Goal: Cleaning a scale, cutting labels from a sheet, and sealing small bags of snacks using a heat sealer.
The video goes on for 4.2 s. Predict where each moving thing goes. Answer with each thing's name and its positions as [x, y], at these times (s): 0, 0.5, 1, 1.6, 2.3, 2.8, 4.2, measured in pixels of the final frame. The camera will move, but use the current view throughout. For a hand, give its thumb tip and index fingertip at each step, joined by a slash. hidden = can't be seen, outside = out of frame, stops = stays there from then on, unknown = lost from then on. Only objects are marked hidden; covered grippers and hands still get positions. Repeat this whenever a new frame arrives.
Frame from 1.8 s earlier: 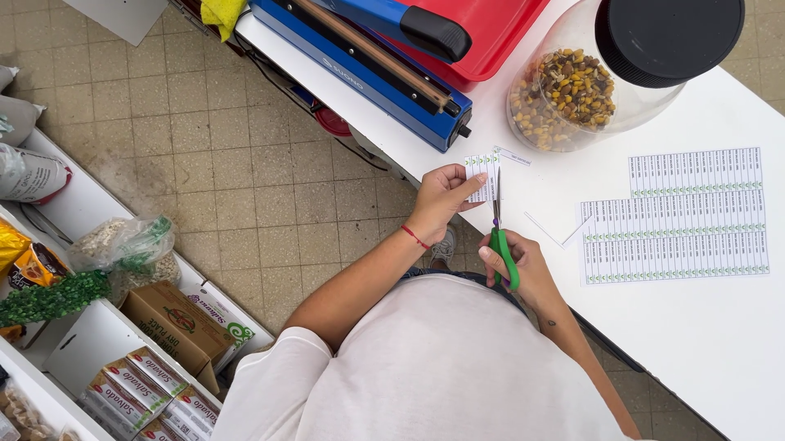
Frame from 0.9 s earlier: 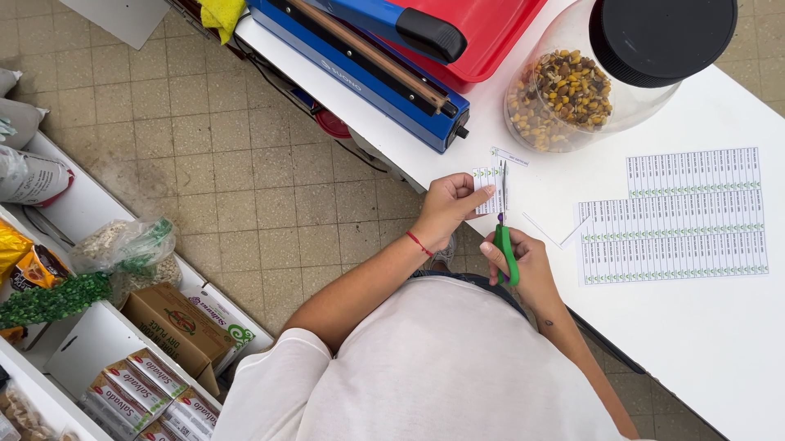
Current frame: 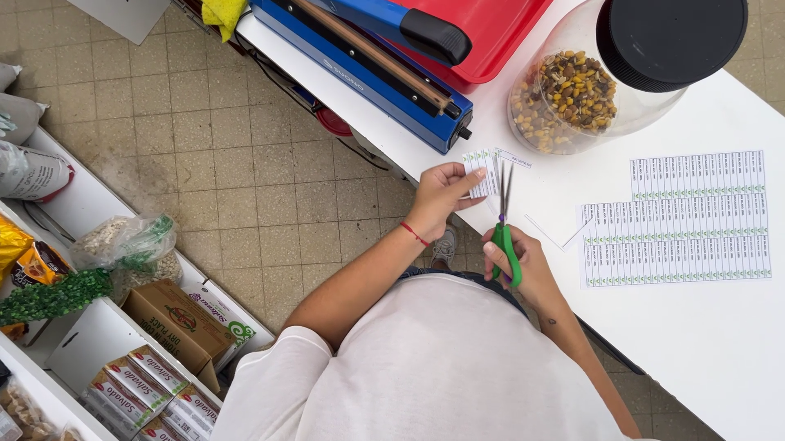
printed paper label strip: [480, 174] [483, 178] [483, 180] [488, 180] [497, 186] [484, 169] [495, 191]
left hand: [481, 172]/[477, 178] [489, 174]/[483, 179] [487, 178]/[482, 182] [490, 177]/[485, 178] [494, 183]/[492, 186] [476, 158]/[477, 160] [490, 176]/[491, 177]

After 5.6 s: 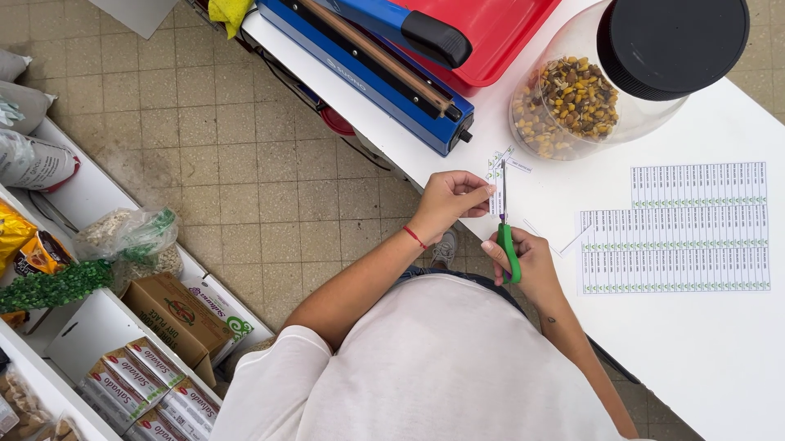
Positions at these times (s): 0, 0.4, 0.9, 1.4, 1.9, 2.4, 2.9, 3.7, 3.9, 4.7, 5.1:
green-handled scissors: [504, 227] [503, 233] [503, 231] [502, 228] [501, 229] [498, 227] [497, 228] [497, 227] [497, 227] [498, 225] [531, 240]
left hand: [492, 190]/[490, 191] [489, 174]/[486, 177] [491, 176]/[489, 179] [489, 176]/[487, 179] [487, 176]/[485, 179] [486, 182]/[486, 180] [485, 187]/[486, 184] [485, 191]/[486, 190] [486, 191]/[485, 189] [491, 194]/[489, 194] [480, 183]/[481, 182]
right hand: [482, 243]/[488, 247] [483, 251]/[484, 248] [484, 250]/[487, 249] [482, 250]/[489, 251] [482, 251]/[489, 252] [480, 250]/[486, 249] [481, 251]/[487, 251] [480, 248]/[485, 249] [481, 248]/[485, 248] [481, 246]/[487, 248] [508, 270]/[518, 252]

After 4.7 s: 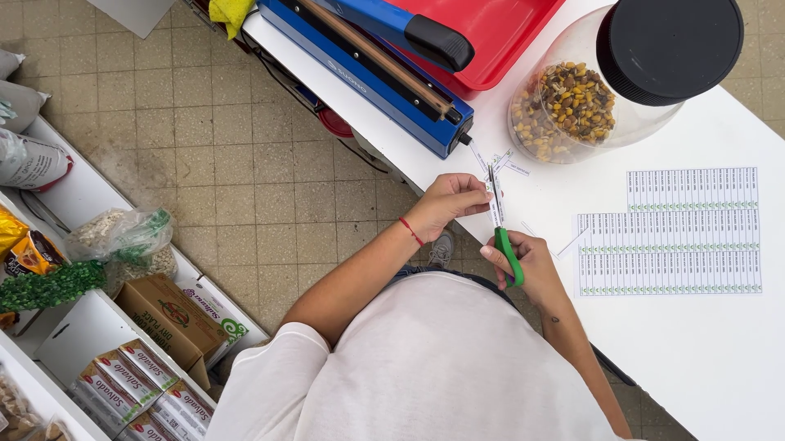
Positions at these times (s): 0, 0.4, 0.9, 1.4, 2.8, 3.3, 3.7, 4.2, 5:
green-handled scissors: [499, 228] [531, 242] [592, 246] [605, 253] stops
printed paper label strip: [493, 200] [483, 190] [494, 191] [431, 127] outside hidden hidden hidden hidden
left hand: [491, 197]/[489, 197] [480, 186]/[481, 185] [509, 193]/[518, 194] [419, 112]/[431, 105] outside outside stops
right hand: [481, 249]/[486, 250] [508, 272]/[517, 254] [600, 270]/[621, 245] [439, 140]/[445, 119] outside outside outside outside outside

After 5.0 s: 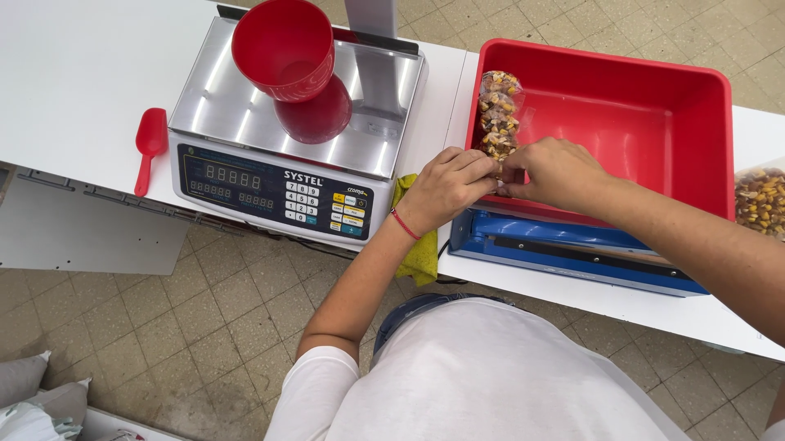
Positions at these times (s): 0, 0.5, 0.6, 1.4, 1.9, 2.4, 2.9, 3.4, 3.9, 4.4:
blue heat sealer: [577, 251] [577, 251] [577, 251] [577, 251] [577, 251] [577, 251] [577, 251] [599, 253] [578, 252] [579, 251]
printed paper label strip: hidden hidden hidden hidden hidden hidden [602, 256] [589, 256] stops
small clear snack bag: [500, 179] [505, 182] [504, 182] [527, 186] [603, 330] [587, 293] [598, 293] [585, 293] stops
left hand: [496, 185]/[489, 183] [499, 188]/[496, 186] [498, 187]/[496, 185] [526, 179]/[535, 172] [602, 363]/[619, 318] [601, 300]/[591, 284] [612, 297]/[596, 288] [588, 298]/[586, 285] stops
right hand: [507, 191]/[511, 188] [511, 198]/[514, 188] [511, 195]/[514, 184] [547, 186]/[548, 179] [641, 323]/[637, 309] [601, 255]/[614, 254] [624, 245]/[629, 230] outside/[776, 206] [733, 238]/[712, 207] [733, 239]/[704, 211]

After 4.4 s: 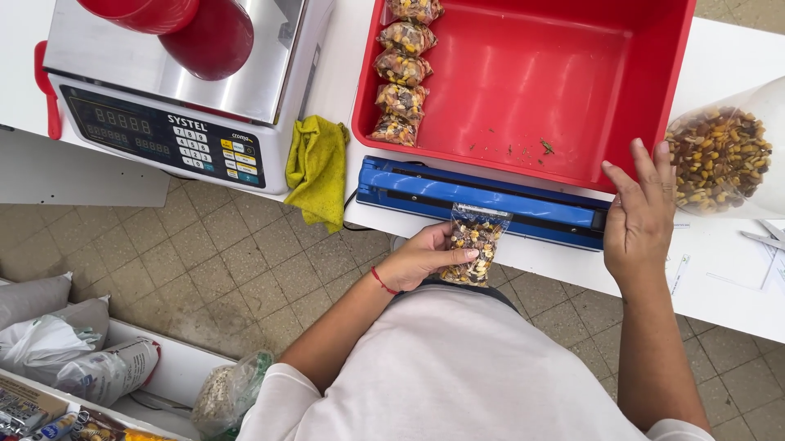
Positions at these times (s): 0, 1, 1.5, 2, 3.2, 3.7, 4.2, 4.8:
printed paper label strip: [480, 208] [480, 208] [481, 209] [482, 210] [593, 77] stops
small paper label: [678, 274] [678, 274] [678, 274] [678, 274] [697, 272] [683, 269] [710, 315] [679, 314]
small clear snack bag: [472, 247] [470, 245] [464, 251] [471, 251] [577, 112] stops
small clear snack bag: [400, 100] [400, 100] [400, 100] [400, 100] [400, 100] [400, 100] [406, 99] [426, 117]
left hand: [473, 256]/[483, 233] [478, 251]/[477, 239] [467, 247]/[473, 238] [470, 247]/[473, 239] [592, 115]/[586, 53] [408, 147]/[413, 115] [397, 160]/[393, 135] [437, 113]/[423, 104]
right hand: [625, 198]/[603, 164] [546, 294]/[544, 269] [469, 278]/[465, 215] [531, 317]/[537, 282] [693, 285]/[692, 287] [676, 285]/[689, 313] [700, 316]/[721, 313] [648, 308]/[665, 311]

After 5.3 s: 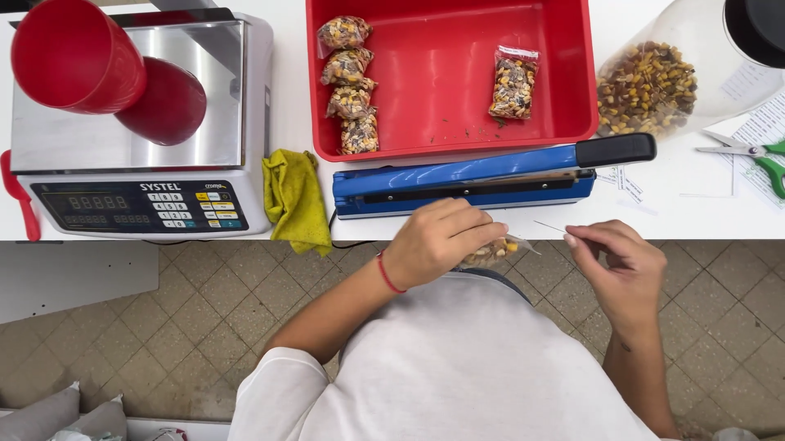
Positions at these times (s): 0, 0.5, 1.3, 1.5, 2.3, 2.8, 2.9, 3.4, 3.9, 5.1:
small paper label: [552, 228] [567, 222] [509, 210] [494, 213] [482, 220] hidden hidden hidden hidden [478, 212]
small clear snack bag: [493, 250] [481, 217] [483, 217] [483, 219] [472, 223] [470, 223] [472, 221] [473, 223] [474, 225] [483, 239]
left hand: [494, 232]/[502, 230] [468, 206]/[471, 206] [486, 217]/[480, 216] [485, 217]/[475, 219] [467, 220]/[466, 220] [463, 220]/[462, 220] [461, 220]/[462, 220] [463, 220]/[464, 219] [470, 219]/[473, 215] [486, 255]/[477, 229]
right hand: [567, 238]/[569, 230] [555, 225]/[567, 228] [523, 216]/[527, 198] [495, 211]/[486, 202] [487, 219]/[480, 200] [486, 215]/[481, 214] [488, 215]/[486, 213] [491, 216]/[483, 212] [490, 219]/[482, 216] [491, 205]/[481, 197]

